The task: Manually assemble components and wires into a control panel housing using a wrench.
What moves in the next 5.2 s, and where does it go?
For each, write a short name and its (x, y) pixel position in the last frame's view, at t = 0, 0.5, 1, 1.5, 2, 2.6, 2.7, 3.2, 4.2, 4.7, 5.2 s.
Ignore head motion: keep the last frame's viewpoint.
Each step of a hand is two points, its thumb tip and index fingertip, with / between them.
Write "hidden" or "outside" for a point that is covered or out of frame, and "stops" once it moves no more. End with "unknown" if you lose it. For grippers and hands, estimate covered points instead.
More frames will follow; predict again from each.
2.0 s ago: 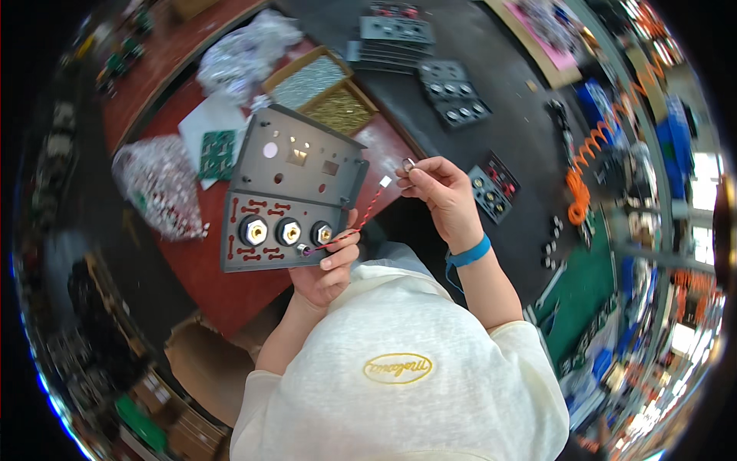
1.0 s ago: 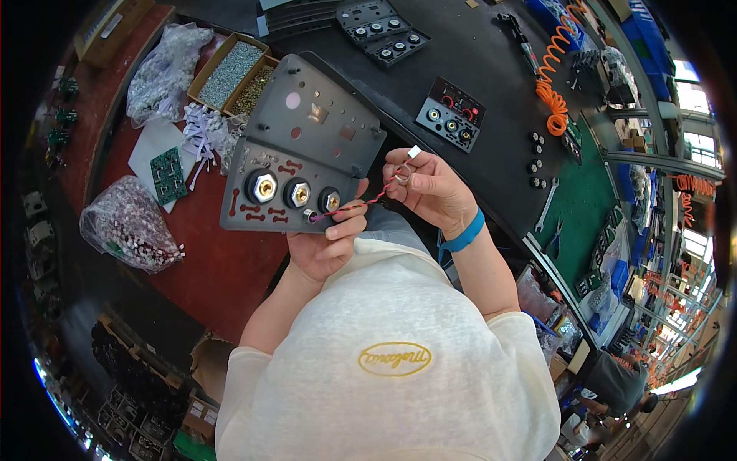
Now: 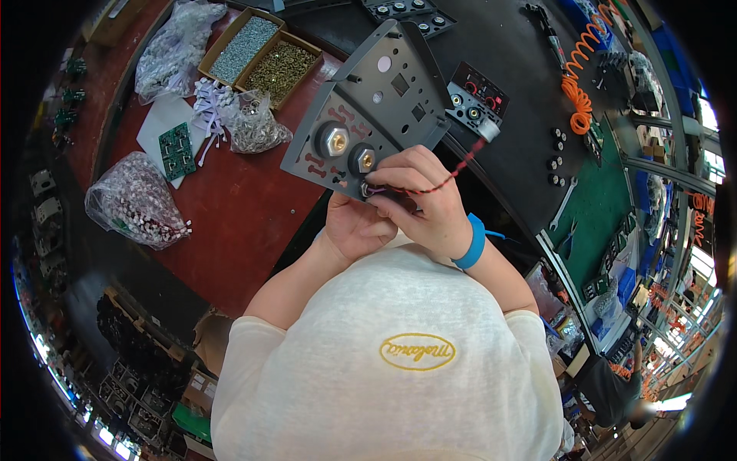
gray control panel housing: (366, 113) (376, 113) (377, 112) (383, 110) (387, 109) (396, 112) (394, 112) (394, 111) (399, 112) (395, 111) (402, 115)
socket with twisted red wire and white plug: (432, 189) (440, 195) (444, 194) (449, 202) (450, 202) (435, 225) (437, 228) (449, 212) (437, 232) stops
left hand: (342, 174)/(376, 175) (353, 176)/(381, 179) (354, 174)/(389, 176) (364, 173)/(389, 178) (365, 171)/(392, 175) (370, 169)/(396, 173) (369, 170)/(396, 175) (370, 169)/(399, 175) (371, 169)/(397, 170) (371, 170)/(393, 176) (374, 173)/(399, 176)
right hand: (381, 199)/(377, 175) (384, 199)/(380, 181) (391, 200)/(387, 176) (393, 203)/(383, 183) (392, 200)/(389, 179) (401, 202)/(395, 178) (401, 200)/(398, 176) (401, 199)/(399, 178) (404, 199)/(400, 180) (401, 196)/(400, 173) (403, 204)/(397, 180)

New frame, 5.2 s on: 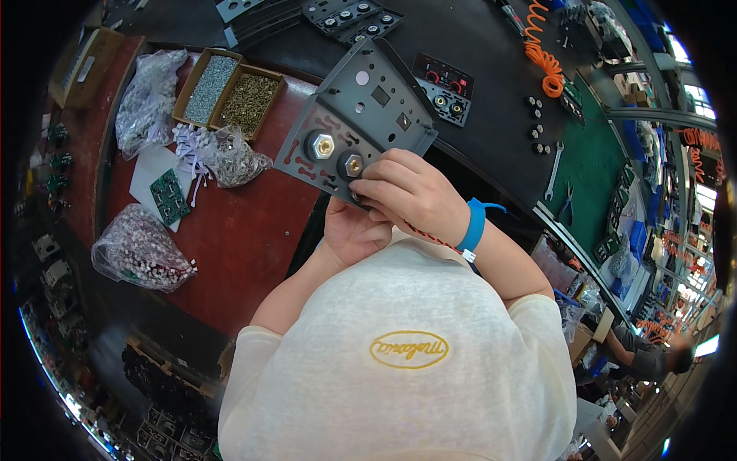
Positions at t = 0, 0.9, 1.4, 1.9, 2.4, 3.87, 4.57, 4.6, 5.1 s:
gray control panel housing: (357, 121) (351, 119) (351, 119) (388, 118) (472, 121) (573, 171) (571, 165) (575, 167) (581, 174)
socket with twisted red wire and white plug: (415, 229) (416, 219) (420, 214) (440, 192) (502, 193) (567, 227) (562, 212) (564, 214) (568, 213)
small silver ring nut: hidden (354, 190) (354, 190) (381, 184) (461, 177) (560, 186) hidden hidden hidden
left hand: (343, 182)/(366, 181) (340, 180)/(371, 175) (340, 182)/(376, 172) (365, 177)/(399, 175) (443, 164)/(471, 171) (547, 172)/(557, 194) (550, 164)/(554, 188) (553, 164)/(558, 188) (559, 165)/(563, 190)
right hand: (374, 207)/(361, 185) (384, 197)/(374, 182) (395, 199)/(378, 186) (416, 200)/(404, 184) (488, 196)/(483, 180) (560, 212)/(568, 198) (562, 203)/(573, 191) (562, 203)/(572, 192) (563, 192)/(574, 194)

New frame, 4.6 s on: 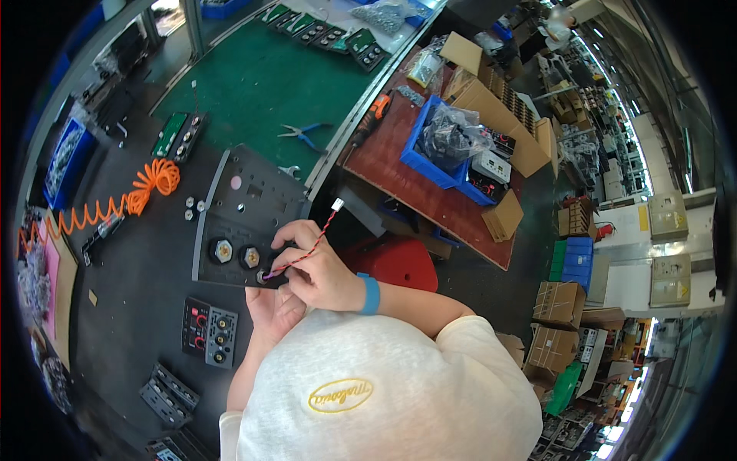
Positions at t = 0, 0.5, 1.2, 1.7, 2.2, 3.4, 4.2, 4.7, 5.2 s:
gray control panel housing: (248, 219) (254, 212) (250, 210) (257, 209) (271, 207) (246, 218) (232, 224) (234, 224) (239, 224)
socket with twisted red wire and white plug: (309, 252) (307, 245) (297, 251) (324, 273) (326, 241) (313, 259) (297, 259) stops
left hand: (251, 267)/(278, 254) (250, 263)/(279, 249) (246, 257)/(273, 245) (246, 263)/(278, 263) (258, 265)/(279, 257) (242, 273)/(276, 263) (230, 277)/(264, 265) (232, 276)/(265, 265) (236, 275)/(268, 266)
right hand: (296, 272)/(278, 267) (282, 275)/(280, 265) (273, 280)/(272, 271) (283, 279)/(277, 271) (285, 278)/(280, 265) (291, 267)/(275, 269) (280, 269)/(261, 271) stops

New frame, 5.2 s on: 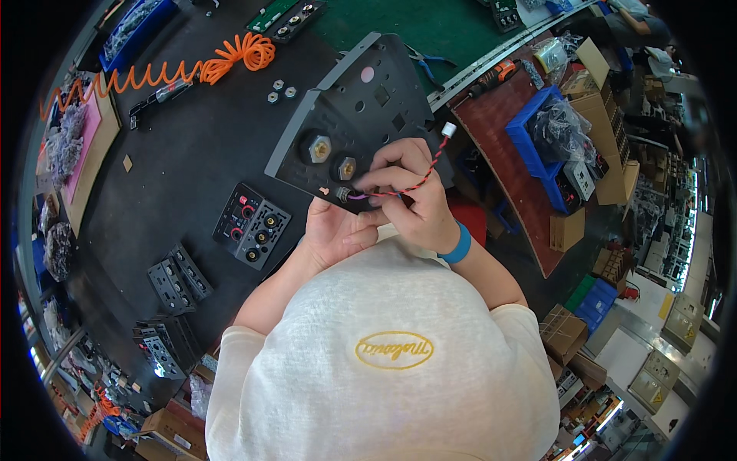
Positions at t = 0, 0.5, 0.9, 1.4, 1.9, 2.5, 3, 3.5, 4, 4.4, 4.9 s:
gray control panel housing: (350, 124) (350, 120) (355, 122) (351, 120) (363, 120) (347, 119) (349, 121) (351, 120) (357, 119) (361, 123) (375, 118)
socket with twisted red wire and white plug: (409, 189) (414, 189) (413, 185) (417, 183) (421, 192) (417, 197) (415, 196) (416, 192) (420, 198) (424, 199) (427, 226)
left hand: (323, 178)/(367, 181) (325, 174)/(367, 176) (324, 177)/(369, 178) (329, 172)/(370, 174) (337, 173)/(371, 179) (318, 168)/(366, 178) (323, 168)/(371, 179) (322, 170)/(374, 177) (327, 172)/(374, 177) (331, 175)/(378, 179) (340, 171)/(373, 172)
right hand: (388, 193)/(366, 187) (387, 196)/(366, 186) (393, 192)/(372, 183) (383, 194)/(370, 182) (371, 195)/(369, 181) (371, 201)/(367, 185) (382, 196)/(371, 185) (392, 193)/(370, 185) (395, 191)/(374, 181) (395, 191)/(374, 185) (381, 199)/(375, 183)

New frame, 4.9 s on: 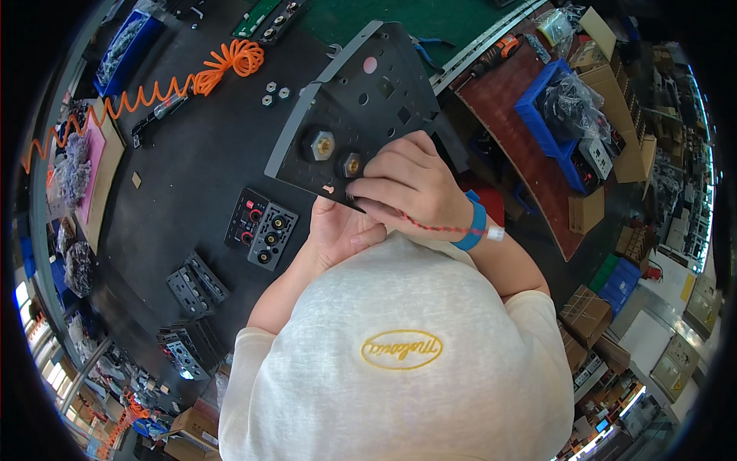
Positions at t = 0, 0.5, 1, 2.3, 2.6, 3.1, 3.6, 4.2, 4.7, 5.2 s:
gray control panel housing: (359, 116) (357, 118) (378, 106) (335, 129) (327, 131) (323, 136) (331, 152) (309, 156) (301, 157) (347, 140)
socket with twisted red wire and white plug: (423, 226) (409, 254) (470, 246) hidden hidden hidden (345, 219) (341, 218) (342, 212) (318, 194)
left hand: (330, 175)/(363, 173) (323, 173)/(362, 171) (338, 166)/(369, 150) (343, 189)/(279, 151) (334, 195)/(273, 158) (315, 200)/(317, 183) (298, 196)/(297, 183) (289, 213)/(288, 198) (275, 220)/(284, 207) (315, 210)/(311, 199)
right hand: (372, 202)/(361, 187) (375, 211)/(365, 191) (383, 196)/(375, 176) (403, 143)/(389, 122) (396, 141)/(380, 124) (389, 136)/(375, 123) (384, 60)/(364, 63) (333, 101)/(322, 97) (315, 90)/(301, 85) (359, 80)/(342, 70)

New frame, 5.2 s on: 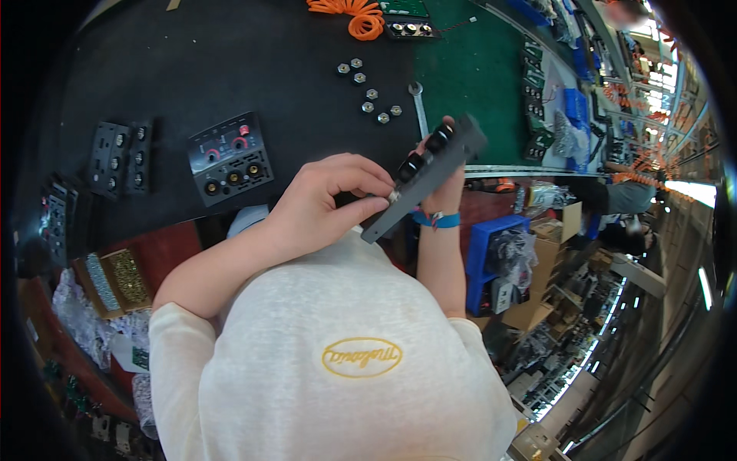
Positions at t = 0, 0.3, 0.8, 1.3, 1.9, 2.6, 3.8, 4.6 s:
gray control panel housing: (424, 175) (449, 181) (473, 182) (472, 171) (475, 166) (462, 138) (369, 120) (402, 146)
socket with twisted red wire and white plug: (394, 197) (428, 222) (471, 238) (473, 222) (474, 225) (455, 189) (363, 150) (398, 180)
silver open-end wrench: (420, 112) (420, 112) (420, 112) (420, 112) (420, 112) hidden (424, 113) (456, 106)
left hand: (378, 205)/(384, 195) (392, 216)/(405, 202) (442, 250)/(463, 222) (461, 238)/(477, 213) (458, 233)/(469, 220) (435, 196)/(449, 188) (325, 146)/(322, 130) (368, 189)/(355, 170)
right hand: (452, 142)/(444, 122) (467, 156)/(453, 120) (499, 154)/(468, 115) (469, 122)/(455, 101) (482, 136)/(455, 97) (479, 121)/(442, 76) (441, 112)/(425, 114) (456, 121)/(458, 102)

